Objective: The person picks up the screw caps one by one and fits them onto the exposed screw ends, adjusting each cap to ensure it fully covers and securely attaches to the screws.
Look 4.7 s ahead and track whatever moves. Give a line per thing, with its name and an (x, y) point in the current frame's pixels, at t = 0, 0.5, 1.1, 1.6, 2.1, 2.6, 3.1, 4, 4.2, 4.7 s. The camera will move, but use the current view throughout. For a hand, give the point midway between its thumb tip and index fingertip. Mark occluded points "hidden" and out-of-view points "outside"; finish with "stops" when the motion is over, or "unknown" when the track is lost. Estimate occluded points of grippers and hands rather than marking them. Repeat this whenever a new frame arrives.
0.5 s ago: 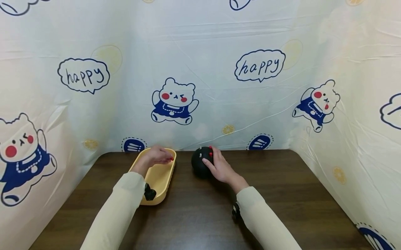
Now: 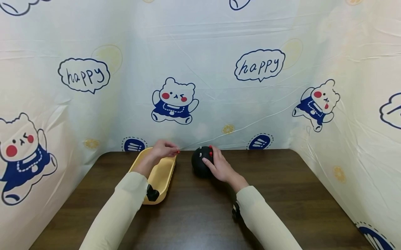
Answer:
small red screw cap: (179, 151) (184, 146) (191, 144) (195, 144) (199, 146) stops
left hand: (172, 149) (178, 144) (185, 141) (189, 141) (194, 142) (196, 146) (196, 146) (179, 148) (171, 149) (151, 155)

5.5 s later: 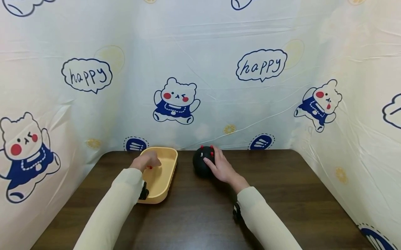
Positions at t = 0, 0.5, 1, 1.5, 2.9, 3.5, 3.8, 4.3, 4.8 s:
small red screw cap: (150, 167) (151, 168) (154, 168) (158, 169) (172, 161) (180, 151) (186, 150) (195, 150) (201, 153)
left hand: (151, 166) (149, 165) (148, 167) (153, 167) (167, 160) (175, 151) (181, 149) (191, 149) (196, 151)

